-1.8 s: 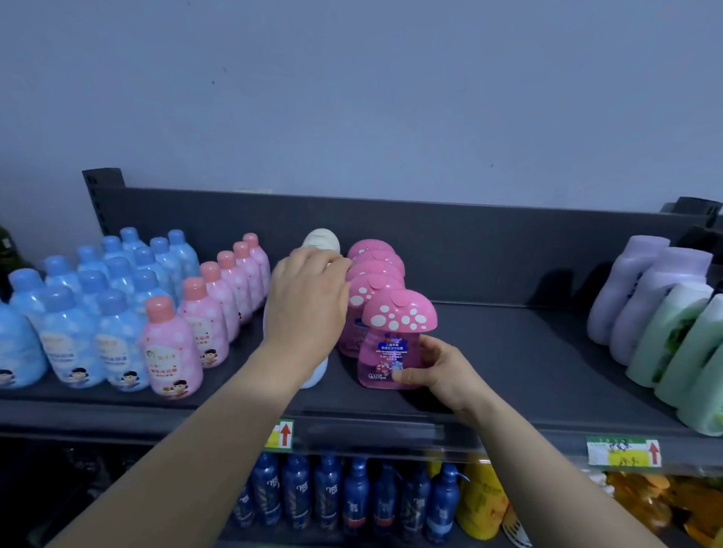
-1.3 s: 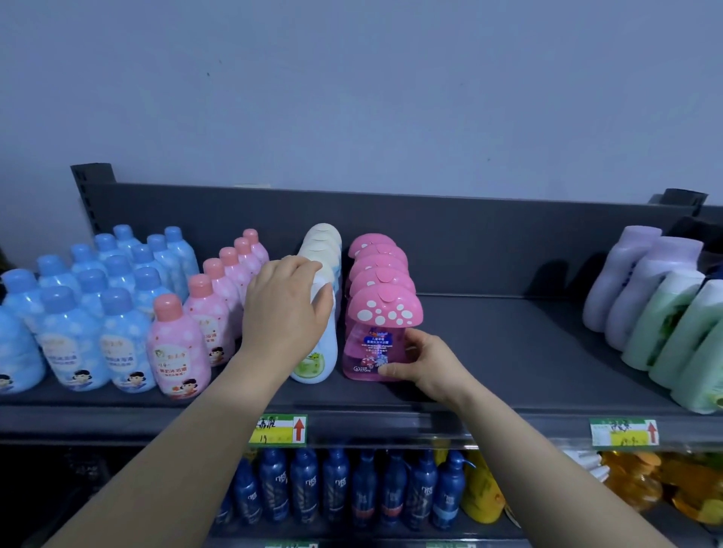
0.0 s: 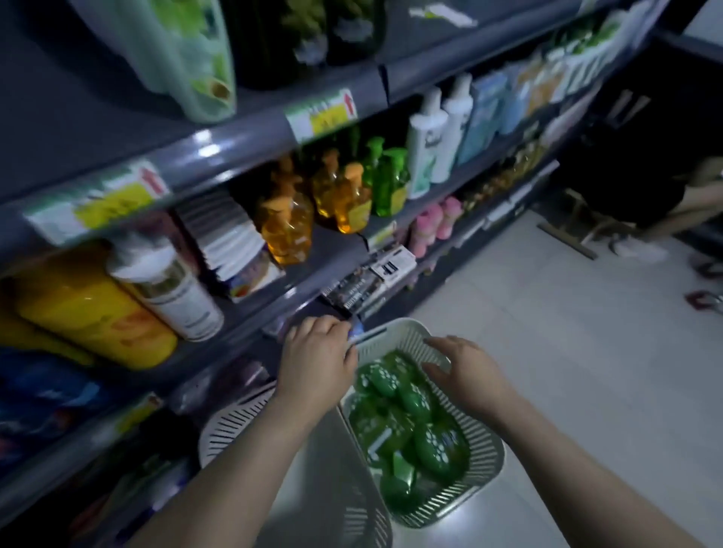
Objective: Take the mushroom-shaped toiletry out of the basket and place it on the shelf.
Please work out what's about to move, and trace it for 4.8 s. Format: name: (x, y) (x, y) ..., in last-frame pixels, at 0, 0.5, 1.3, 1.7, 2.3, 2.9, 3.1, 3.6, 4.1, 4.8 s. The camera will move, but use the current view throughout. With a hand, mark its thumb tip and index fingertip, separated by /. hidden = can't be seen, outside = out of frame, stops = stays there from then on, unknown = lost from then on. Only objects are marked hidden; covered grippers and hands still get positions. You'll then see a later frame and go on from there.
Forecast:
green mushroom-shaped bottle: (386, 375) (386, 375) (384, 356) (366, 358) (357, 354) (187, 329) outside hidden outside outside
green mushroom-shaped bottle: (416, 399) (416, 399) (410, 394) (403, 398) (408, 383) (325, 322) (128, 302) hidden outside outside
left hand: (351, 355)/(345, 338) (391, 381)/(378, 379) (385, 369)/(375, 345) (369, 371)/(359, 342) (362, 366)/(349, 336) (216, 314)/(143, 263) outside unknown
right hand: (420, 365)/(419, 339) (428, 403)/(427, 383) (436, 399)/(418, 376) (419, 407)/(393, 376) (401, 391)/(400, 358) (304, 329)/(322, 271) (92, 313)/(144, 216) unknown

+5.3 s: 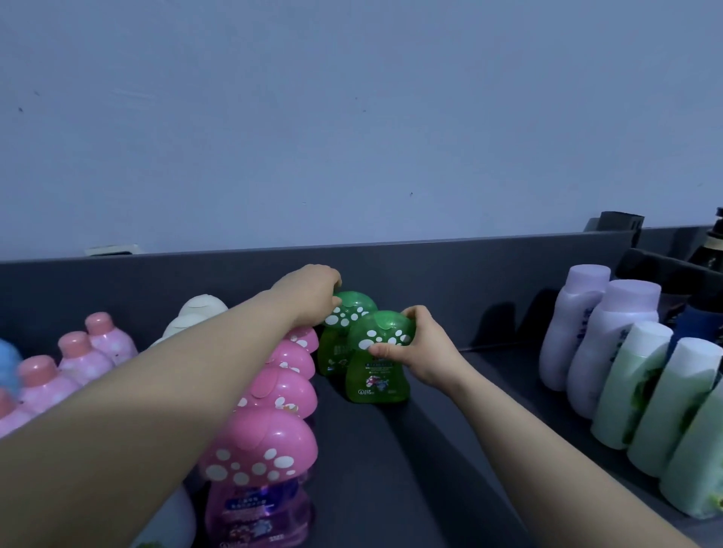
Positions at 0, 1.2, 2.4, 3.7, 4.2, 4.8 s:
green mushroom-shaped bottle: (341, 328) (363, 315) stops
green mushroom-shaped bottle: (378, 357) (377, 343) stops
left hand: (339, 296)/(337, 283) outside/(687, 543) outside outside outside outside
right hand: (368, 351)/(397, 324) outside outside outside outside outside

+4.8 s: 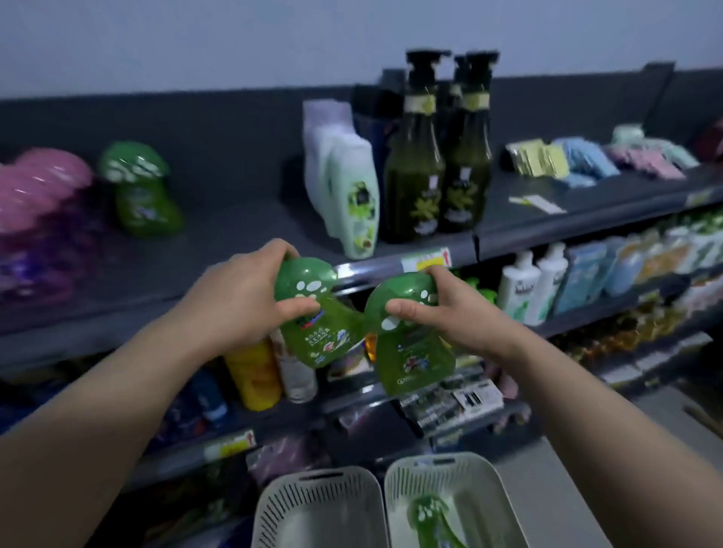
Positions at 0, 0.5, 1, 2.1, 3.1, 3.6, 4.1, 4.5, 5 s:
green mushroom-shaped bottle: (316, 311) (126, 188) (131, 197) (140, 209) (125, 170) stops
green mushroom-shaped bottle: (409, 333) (248, 201) (199, 206) (167, 212) (131, 221) (131, 221) hidden hidden hidden
green mushroom-shaped bottle: (433, 522) (433, 522) (433, 522) (433, 522) (433, 522) (433, 522) (433, 522) (433, 522) (444, 540)
left hand: (324, 301)/(302, 262) (130, 154)/(113, 123) (132, 178)/(124, 142) (127, 192)/(127, 158) (82, 139)/(88, 136) (313, 281)/(323, 265) (439, 482)/(437, 467) (438, 527)/(431, 515) (441, 522)/(426, 497)
right hand: (386, 304)/(404, 288) (204, 157)/(252, 156) (161, 169)/(204, 170) (135, 175)/(173, 177) (131, 181)/(169, 157) (348, 312)/(360, 277) (492, 516)/(496, 481) outside/(484, 547) outside

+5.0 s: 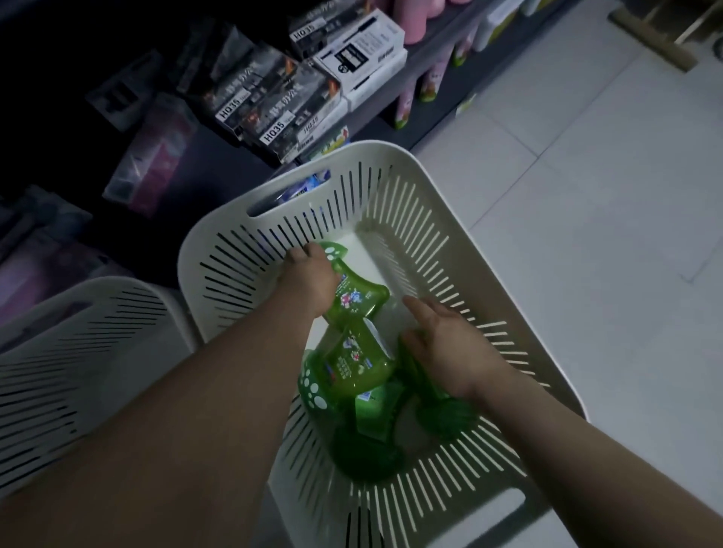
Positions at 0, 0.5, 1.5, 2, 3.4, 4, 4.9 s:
green mushroom-shaped bottle: (348, 288) (349, 269) (229, 233) outside hidden hidden hidden
green mushroom-shaped bottle: (342, 364) (342, 364) (343, 325) (306, 284) hidden hidden hidden
left hand: (338, 270)/(308, 248) (345, 267)/(316, 237) (238, 267)/(193, 193) unknown
right hand: (405, 329)/(403, 289) (401, 328)/(398, 290) (327, 368)/(304, 307) (208, 313)/(272, 181) unknown

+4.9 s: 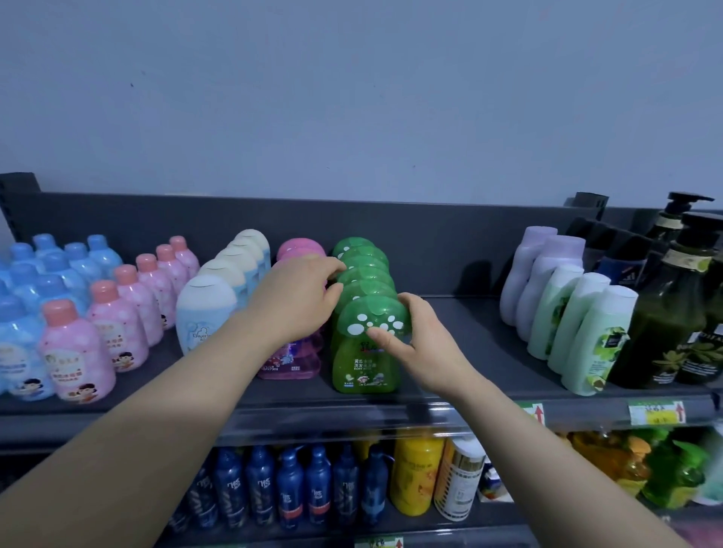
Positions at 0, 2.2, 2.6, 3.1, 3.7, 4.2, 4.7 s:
green mushroom-shaped bottle: hidden outside outside outside outside outside (580, 524)
left hand: (340, 282)/(346, 267) outside outside outside outside outside (607, 537)/(575, 494)
right hand: (369, 328)/(389, 299) outside outside outside outside outside outside

